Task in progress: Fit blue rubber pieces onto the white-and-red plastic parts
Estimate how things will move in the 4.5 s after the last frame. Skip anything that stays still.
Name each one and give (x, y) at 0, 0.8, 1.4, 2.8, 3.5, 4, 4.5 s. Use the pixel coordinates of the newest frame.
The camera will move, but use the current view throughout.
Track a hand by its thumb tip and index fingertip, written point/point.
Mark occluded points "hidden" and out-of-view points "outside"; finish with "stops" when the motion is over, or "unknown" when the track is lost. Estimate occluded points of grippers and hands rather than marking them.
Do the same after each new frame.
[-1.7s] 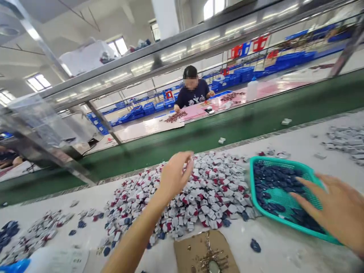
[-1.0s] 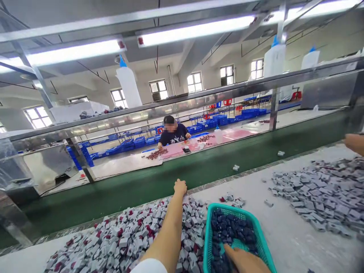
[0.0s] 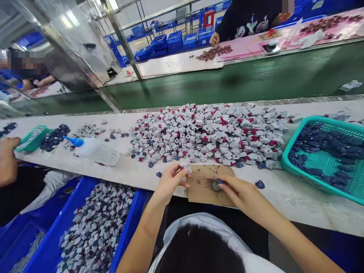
white plastic part: (187, 170) (187, 174) (193, 179) hidden hidden hidden hidden
blue rubber piece: (220, 182) (213, 184) (208, 176) hidden hidden hidden hidden
white plastic part: hidden hidden hidden hidden hidden (224, 121) (191, 172)
blue rubber piece: hidden hidden hidden hidden (336, 157) (236, 177) (217, 186)
left hand: (191, 169)/(192, 163) (191, 177)/(191, 171) (199, 186)/(195, 178) unknown
right hand: (222, 184)/(214, 180) (218, 189)/(214, 191) (211, 179)/(208, 173) (299, 162)/(299, 157) (330, 160)/(327, 158) (241, 180)/(229, 175) (220, 190)/(215, 190)

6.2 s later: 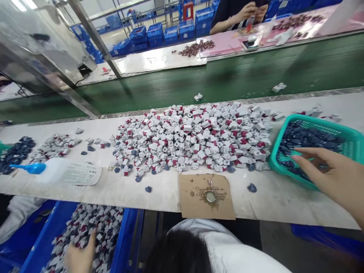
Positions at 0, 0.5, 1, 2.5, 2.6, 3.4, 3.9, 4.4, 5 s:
white plastic part: (198, 97) (198, 97) (185, 79) (195, 203) (196, 204) hidden hidden hidden hidden
white plastic part: (279, 88) (279, 88) (279, 88) (279, 88) (279, 88) (279, 88) (279, 88) (224, 77) (173, 197)
blue rubber piece: hidden hidden hidden hidden hidden hidden hidden (318, 177) (215, 206)
left hand: (103, 220)/(90, 218) (185, 89)/(181, 83) (186, 90)/(184, 84) (202, 220)/(196, 208) (203, 221)/(197, 208) (99, 226)/(76, 230) (210, 87)/(204, 85) (218, 84)/(209, 88) (181, 198)/(181, 192)
right hand: (287, 160)/(288, 153) (275, 151)/(275, 152) unknown

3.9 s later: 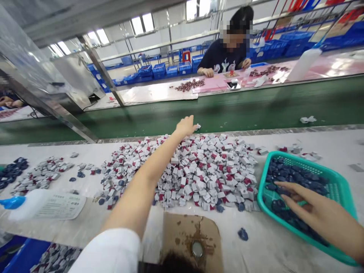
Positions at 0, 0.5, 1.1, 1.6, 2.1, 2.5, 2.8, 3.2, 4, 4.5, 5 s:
white plastic part: (197, 127) (198, 122) (154, 237) (185, 247) (166, 240) (170, 245) (172, 252) (176, 263) (88, 263) hidden hidden
blue rubber piece: hidden (300, 231) (198, 259) (196, 248) (196, 249) (195, 252) (180, 255) (182, 265) (100, 253) hidden hidden
white plastic part: (308, 120) (308, 120) (308, 120) (308, 120) (308, 120) (308, 120) (308, 120) (308, 120) (308, 120) (308, 120) (258, 123)
left hand: (197, 123)/(193, 120) (204, 122)/(197, 123) (160, 246)/(161, 236) (185, 267)/(188, 242) (167, 254)/(169, 229) (171, 260)/(172, 236) (175, 272)/(173, 247) outside/(177, 260) (102, 265)/(95, 261) (121, 189)/(111, 174) unknown
right hand: (279, 198)/(274, 188) (292, 237)/(288, 227) (201, 261)/(203, 269) (197, 254)/(193, 249) (201, 255)/(203, 260) (197, 255)/(198, 258) (184, 265)/(183, 257) (184, 272)/outside (215, 228)/(209, 214) (282, 204)/(283, 205) (295, 196)/(289, 190)

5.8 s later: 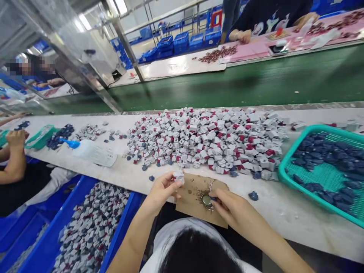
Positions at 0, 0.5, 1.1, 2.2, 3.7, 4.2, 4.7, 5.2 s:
white plastic part: (179, 176) (179, 184) (188, 190) (195, 200) hidden hidden hidden hidden
blue rubber piece: (213, 197) (206, 200) (193, 189) (200, 208) hidden hidden hidden hidden
white plastic part: outside outside outside outside outside outside (300, 116) (190, 144)
blue rubber piece: hidden hidden hidden hidden hidden hidden (298, 186) (207, 198)
left hand: (185, 181)/(185, 173) (183, 189)/(184, 181) (192, 199)/(188, 189) (197, 203)/(194, 202) (116, 177)/(105, 164) (249, 95)/(247, 89) (273, 94)/(268, 91) (192, 151)/(190, 142)
right hand: (214, 199)/(212, 203) (209, 203)/(210, 208) (196, 192)/(195, 190) (187, 159)/(182, 168) (297, 175)/(299, 172) (277, 171)/(271, 172) (299, 188)/(282, 180) (212, 202)/(213, 205)

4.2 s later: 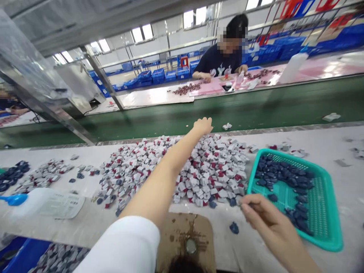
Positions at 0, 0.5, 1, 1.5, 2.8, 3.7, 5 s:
white plastic part: (227, 127) (197, 157) (162, 191) (143, 225) (164, 256) (164, 253) hidden
blue rubber piece: hidden (265, 217) (192, 244) (192, 244) (178, 254) (180, 255) hidden
left hand: (213, 127)/(211, 122) (231, 126)/(227, 123) (167, 194)/(166, 182) (151, 227)/(150, 212) (173, 265)/(169, 243) (160, 244)/(176, 242) unknown
right hand: (244, 206)/(241, 205) (266, 221)/(252, 211) (198, 248)/(198, 252) (196, 247)/(197, 252) (178, 256)/(184, 263) (155, 214)/(149, 227) (266, 205)/(264, 192)

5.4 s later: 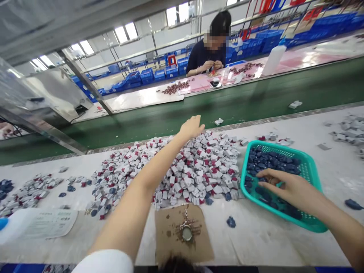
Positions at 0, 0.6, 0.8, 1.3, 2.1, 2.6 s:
white plastic part: (219, 121) (212, 119) (209, 118) (126, 225) (135, 228) (141, 228)
blue rubber piece: (262, 180) (280, 208) (226, 225) (183, 238) (186, 235) (186, 235)
left hand: (204, 126)/(200, 119) (224, 113)/(220, 116) (208, 120)/(207, 118) (136, 220)/(137, 213) (145, 225)/(146, 218) (149, 225)/(149, 217)
right hand: (260, 183)/(258, 180) (270, 216)/(260, 205) (229, 231)/(218, 223) (193, 237)/(191, 232) (189, 235)/(188, 232) (191, 229)/(190, 230)

